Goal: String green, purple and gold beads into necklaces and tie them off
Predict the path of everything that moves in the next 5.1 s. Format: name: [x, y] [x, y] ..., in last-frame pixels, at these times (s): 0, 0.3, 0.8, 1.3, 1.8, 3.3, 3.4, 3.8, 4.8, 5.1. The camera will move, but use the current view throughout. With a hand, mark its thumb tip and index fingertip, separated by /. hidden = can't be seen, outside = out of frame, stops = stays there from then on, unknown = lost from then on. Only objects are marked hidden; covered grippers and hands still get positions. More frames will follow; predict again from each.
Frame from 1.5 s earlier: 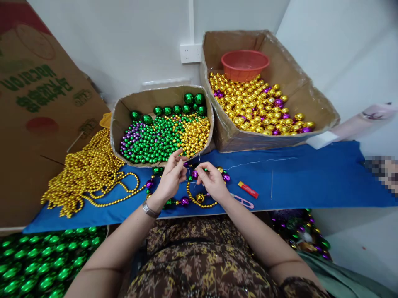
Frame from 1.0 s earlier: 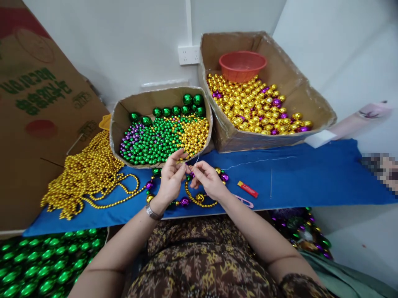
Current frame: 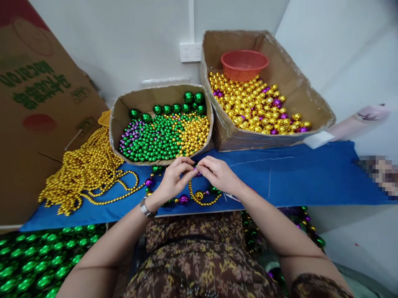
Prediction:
green, purple and gold bead necklace: [189, 187] [190, 183] [190, 183] [193, 186] [193, 186] [190, 184] [190, 185] [192, 187] [208, 185] [203, 185]
left hand: [195, 173]/[194, 174] [172, 156]/[172, 164] [175, 157]/[180, 166] [197, 163]/[197, 168] [194, 163]/[195, 166] [186, 164]/[181, 172] [186, 166]/[180, 175] [197, 166]/[197, 171] [216, 170]/[220, 166] [210, 162]/[210, 157]
right hand: [200, 167]/[200, 172] [224, 156]/[222, 167] [216, 165]/[214, 172] [198, 156]/[194, 154] [197, 171]/[196, 174] [218, 163]/[221, 171] [216, 166]/[220, 173] [197, 175]/[196, 172] [236, 132]/[230, 140] [234, 198]/[235, 193]

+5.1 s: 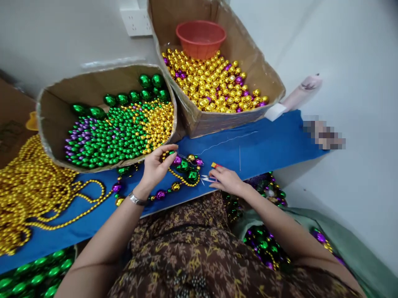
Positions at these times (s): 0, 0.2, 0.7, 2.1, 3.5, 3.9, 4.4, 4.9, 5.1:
green, purple and gold bead necklace: [173, 178] [170, 178] [169, 181] [179, 179] [178, 179] [180, 183] [180, 184] [181, 175] [178, 168]
pink thread snips: [210, 180] [214, 173] [185, 159] [212, 177] stops
red lighter: [216, 166] [216, 166] hidden [218, 157] [202, 156] [211, 164] [209, 172] [223, 160] [217, 167]
left hand: [176, 154]/[176, 148] [176, 154]/[174, 146] [184, 163]/[184, 147] [192, 166]/[195, 145] [195, 170]/[198, 147] [199, 171]/[202, 147] [196, 164]/[201, 149] [184, 144]/[184, 127] [167, 111]/[161, 82]
right hand: [209, 181]/[210, 176] [217, 174]/[215, 174] [188, 159]/[186, 161] [215, 161]/[210, 158] [197, 157]/[198, 160] [204, 167]/[202, 161] [203, 171]/[197, 164] [216, 163]/[215, 156] [218, 168]/[217, 164]

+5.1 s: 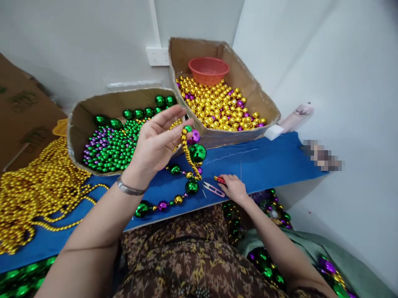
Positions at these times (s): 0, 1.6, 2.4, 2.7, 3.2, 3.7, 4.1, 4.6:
long white thread: [235, 154] [235, 154] [235, 154] [235, 154] [217, 163] stops

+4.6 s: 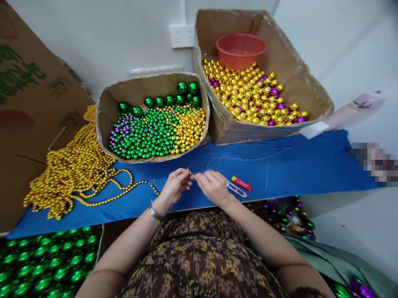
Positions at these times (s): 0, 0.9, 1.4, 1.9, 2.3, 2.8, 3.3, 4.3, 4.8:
long gold bead strand: [72, 172] [76, 169] [70, 173] [56, 176] [50, 179] [48, 180] [47, 179] [33, 185] [34, 185]
left hand: [191, 169]/[190, 174] [184, 170]/[183, 164] [189, 175]/[181, 158] [188, 174]/[187, 175] [191, 174]/[190, 177] [189, 177]/[188, 180] [189, 175]/[188, 179] [189, 171]/[189, 175] [184, 175]/[186, 177]
right hand: [197, 177]/[198, 177] [188, 198]/[192, 200] [193, 176]/[188, 171] [196, 173]/[189, 171] [191, 178]/[187, 173] [194, 175]/[192, 175] [191, 177]/[187, 174] [205, 156]/[207, 158] [189, 170]/[182, 169]

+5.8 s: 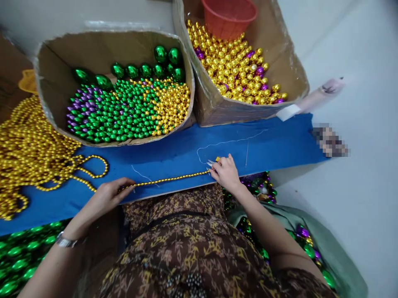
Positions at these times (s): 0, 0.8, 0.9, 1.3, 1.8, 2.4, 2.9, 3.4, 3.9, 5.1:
pink thread snips: [211, 165] [211, 165] [211, 165] [211, 165] [211, 165] [211, 165] [215, 165] [190, 149] [201, 137] [257, 186]
long gold bead strand: [36, 156] [6, 161] [7, 161] [8, 160] outside [11, 159] [16, 158] outside [10, 155] [79, 168]
short gold bead strand: [174, 179] [170, 180] [170, 179] [172, 179] [167, 155] [212, 140] [233, 132] [233, 132] [233, 132] [222, 145]
long white thread: [230, 142] [230, 143] [230, 143] [230, 143] [240, 139] [253, 130] stops
left hand: [135, 187]/[136, 186] [131, 188]/[132, 188] [131, 189]/[132, 188] [131, 189]/[131, 190] [140, 163]/[143, 165] [106, 160]/[103, 165] [118, 155]/[115, 161] [117, 155]/[114, 162] [106, 151]/[104, 151] [213, 168]/[212, 172]
right hand: [210, 168]/[213, 169] [211, 169]/[215, 170] [211, 169]/[215, 170] [211, 169]/[215, 170] [194, 149]/[190, 143] [232, 133]/[230, 134] [218, 170]/[216, 165] [188, 152]/[190, 148] [200, 144]/[200, 137] [251, 192]/[242, 185]

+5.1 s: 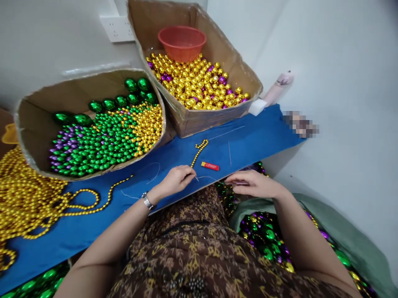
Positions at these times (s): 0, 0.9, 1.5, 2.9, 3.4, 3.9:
pink thread snips: [236, 182] [221, 169] [201, 176] [233, 173] [215, 154] [220, 156]
short gold bead strand: [198, 152] [201, 151] [202, 151] [204, 151] [189, 155] [178, 157]
left hand: [195, 175]/[196, 179] [192, 171]/[192, 174] [195, 173]/[195, 176] [177, 161]/[176, 163] unknown
right hand: [231, 189]/[225, 184] [227, 171]/[224, 160] [203, 178]/[203, 174] [235, 176]/[233, 169] [217, 156]/[217, 151] [233, 159]/[228, 158]

